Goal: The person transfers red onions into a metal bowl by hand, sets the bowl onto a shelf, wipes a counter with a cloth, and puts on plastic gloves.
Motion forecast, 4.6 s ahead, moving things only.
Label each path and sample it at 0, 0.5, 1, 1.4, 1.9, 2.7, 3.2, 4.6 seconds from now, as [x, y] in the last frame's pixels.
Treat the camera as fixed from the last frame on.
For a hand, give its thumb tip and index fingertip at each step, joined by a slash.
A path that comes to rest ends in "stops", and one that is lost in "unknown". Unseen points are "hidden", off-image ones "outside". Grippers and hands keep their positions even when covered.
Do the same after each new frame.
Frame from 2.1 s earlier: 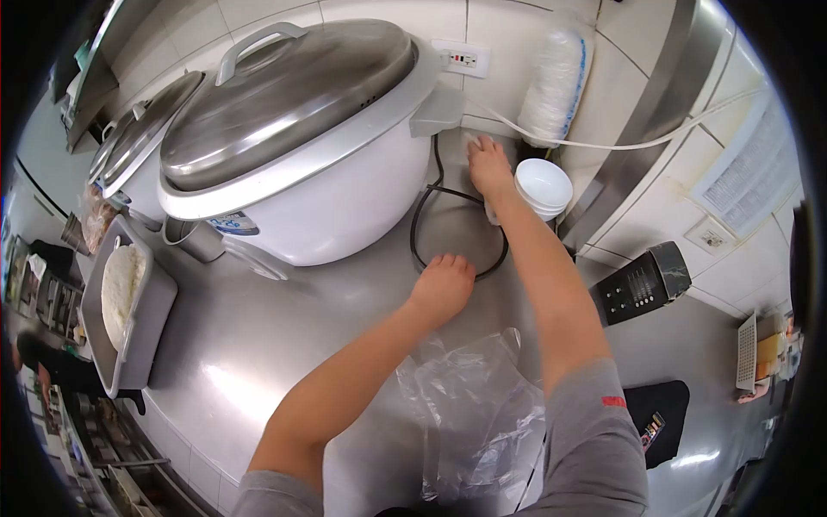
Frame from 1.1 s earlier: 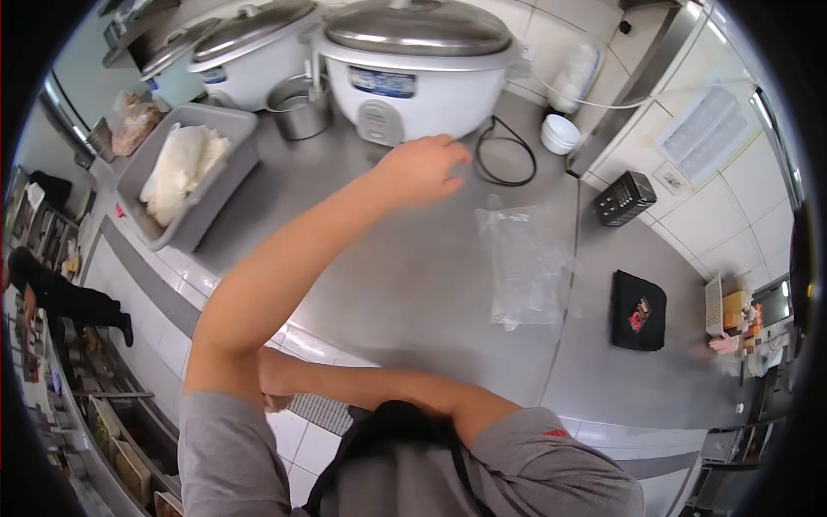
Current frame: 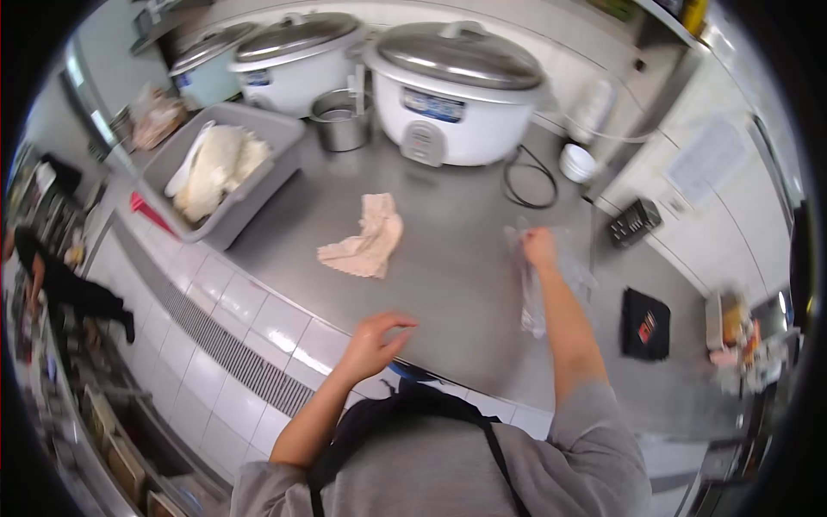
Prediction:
clear plastic glove: [534, 274] [437, 212] [437, 247] [439, 247] [437, 243] [425, 251] [428, 219] [452, 153]
left hand: [406, 333]/[410, 323] [378, 227]/[400, 237] [392, 270]/[393, 272] [407, 265]/[405, 267] [410, 244]/[408, 247] [413, 259]/[412, 257] [399, 244]/[420, 214] [473, 231]/[465, 225]
right hand: [524, 231]/[531, 229] [426, 279]/[426, 273] [416, 290]/[419, 283] [420, 277]/[423, 277] [433, 274]/[435, 266] [428, 261]/[429, 259] [466, 234]/[455, 218] [513, 155]/[463, 135]

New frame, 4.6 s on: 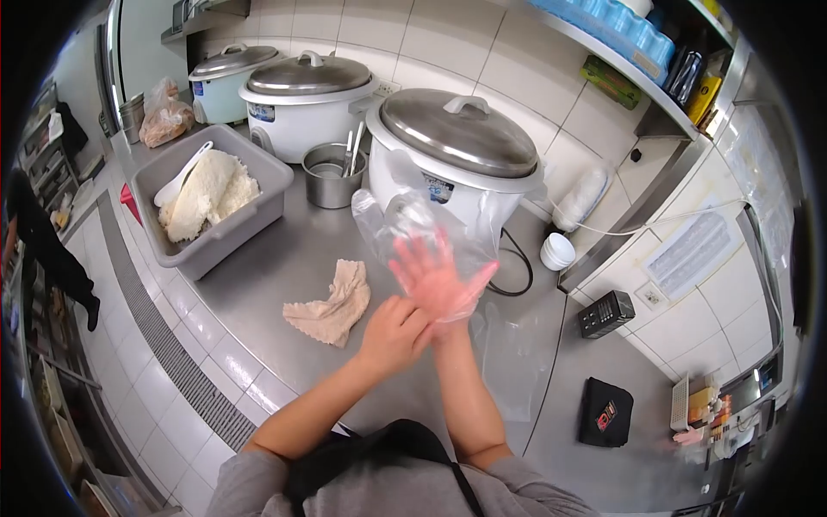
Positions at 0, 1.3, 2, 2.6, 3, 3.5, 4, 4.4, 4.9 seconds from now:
clear plastic glove: [426, 246] [416, 292] [445, 267] [431, 274] [439, 279] [488, 258] [456, 252] [452, 257] [446, 257]
left hand: [434, 326]/[427, 320] [377, 221]/[364, 216] [409, 303]/[420, 294] [438, 344]/[448, 320] [458, 388]/[459, 370] [421, 355]/[408, 360] [424, 301]/[429, 292] [410, 281]/[425, 268] [448, 325]/[465, 311]
right hand: [487, 257]/[440, 231] [484, 257]/[390, 250] [414, 260]/[420, 241] [411, 258]/[409, 240] [495, 258]/[451, 234] [565, 261]/[527, 192] [448, 214]/[474, 206] [440, 220]/[464, 214] [470, 217]/[437, 202]

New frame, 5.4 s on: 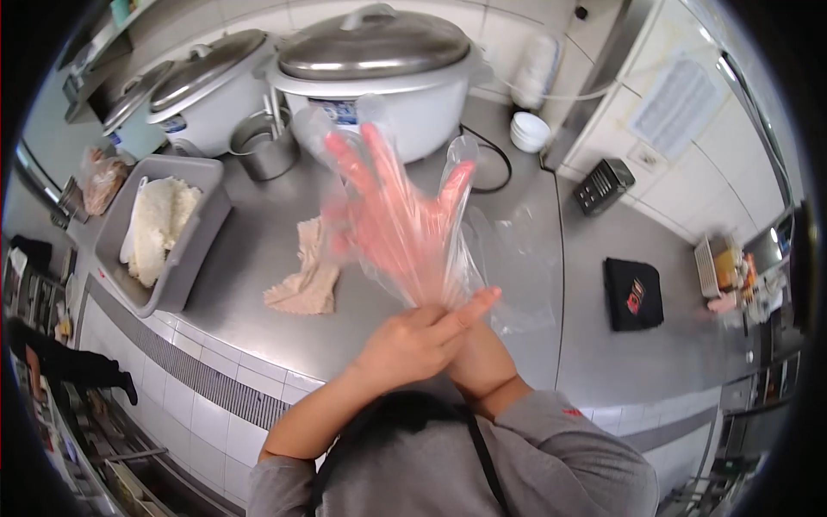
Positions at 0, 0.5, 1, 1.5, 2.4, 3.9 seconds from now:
clear plastic glove: [398, 217] [550, 257] [590, 284] [470, 316] outside outside
clear plastic glove: [517, 269] [517, 269] [515, 267] [291, 298] outside outside
left hand: [447, 329]/[453, 323] [409, 330]/[425, 308] [513, 323]/[514, 312] [223, 306]/[228, 299] outside outside
right hand: [486, 166]/[382, 125] [526, 241]/[539, 234] [583, 254]/[587, 248] [445, 290]/[443, 285] outside outside

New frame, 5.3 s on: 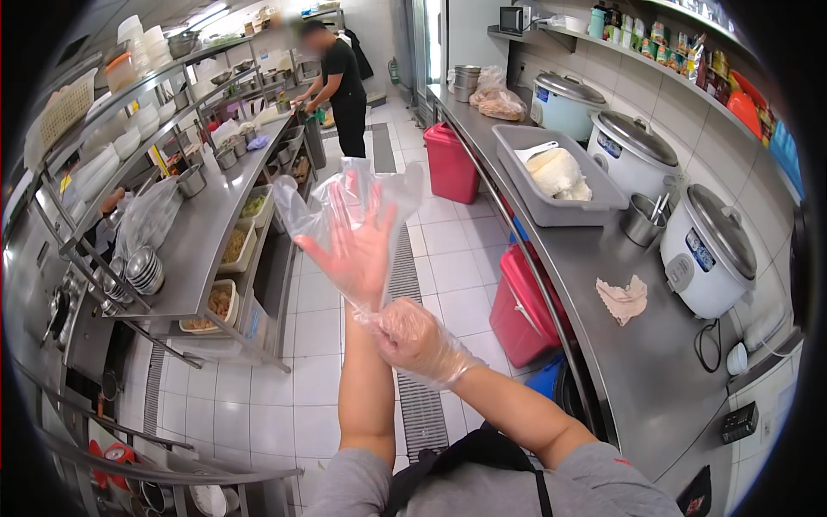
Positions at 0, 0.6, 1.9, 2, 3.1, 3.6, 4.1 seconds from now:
clear plastic glove: [419, 341] [435, 361] [537, 201] [533, 187] [488, 152] [485, 157] [439, 154]
clear plastic glove: [354, 235] [349, 252] [474, 212] [468, 202] [439, 165] [434, 165] [411, 145]
left hand: [314, 217]/[343, 188] [287, 279]/[317, 194] [454, 184]/[494, 196] [447, 177]/[486, 184] [449, 178]/[465, 165] [436, 173]/[452, 161] [391, 136]/[412, 146]
right hand: [380, 325]/[378, 325] [396, 347]/[398, 349] [516, 187]/[516, 176] [509, 181]/[520, 159] [473, 139]/[477, 140] [475, 141]/[477, 143] [431, 148]/[431, 141]

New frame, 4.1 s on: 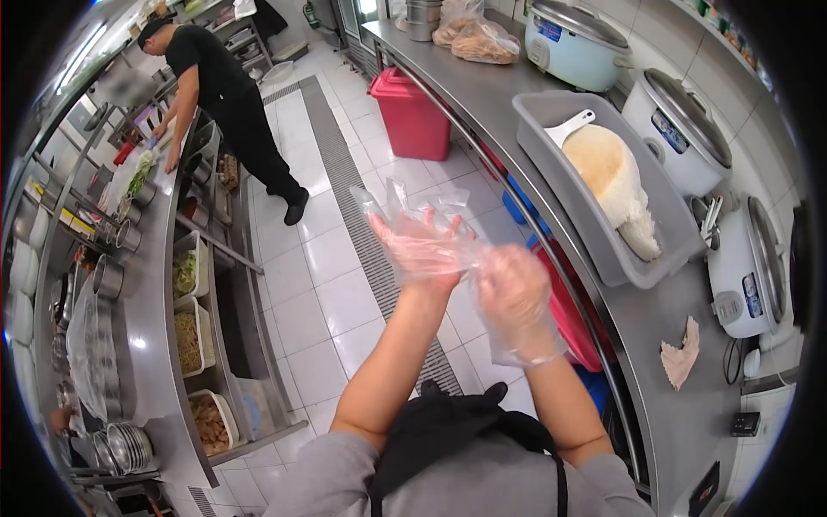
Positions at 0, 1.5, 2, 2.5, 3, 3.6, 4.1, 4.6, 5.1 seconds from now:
clear plastic glove: [514, 300] [463, 302] [410, 266] [429, 282] [487, 167] [475, 186] [474, 118] [422, 155] [592, 113]
clear plastic glove: [423, 242] [379, 186] [367, 206] [384, 170] [430, 144] [374, 55] [379, 74] [376, 87] [442, 76]
left hand: [365, 218]/[407, 204] [385, 134]/[353, 136] [338, 179]/[364, 167] [335, 159]/[347, 142] [366, 142]/[424, 105] [416, 22]/outside [416, 48]/[358, 32] [386, 52]/[389, 46] [413, 50]/[455, 43]
right hand: [484, 267]/[485, 253] [417, 277]/[424, 268] [371, 243]/[373, 237] [388, 275]/[391, 264] [453, 149]/[462, 126] [440, 184]/[445, 149] [435, 100]/[434, 100] [382, 148]/[389, 146] [562, 95]/[561, 88]

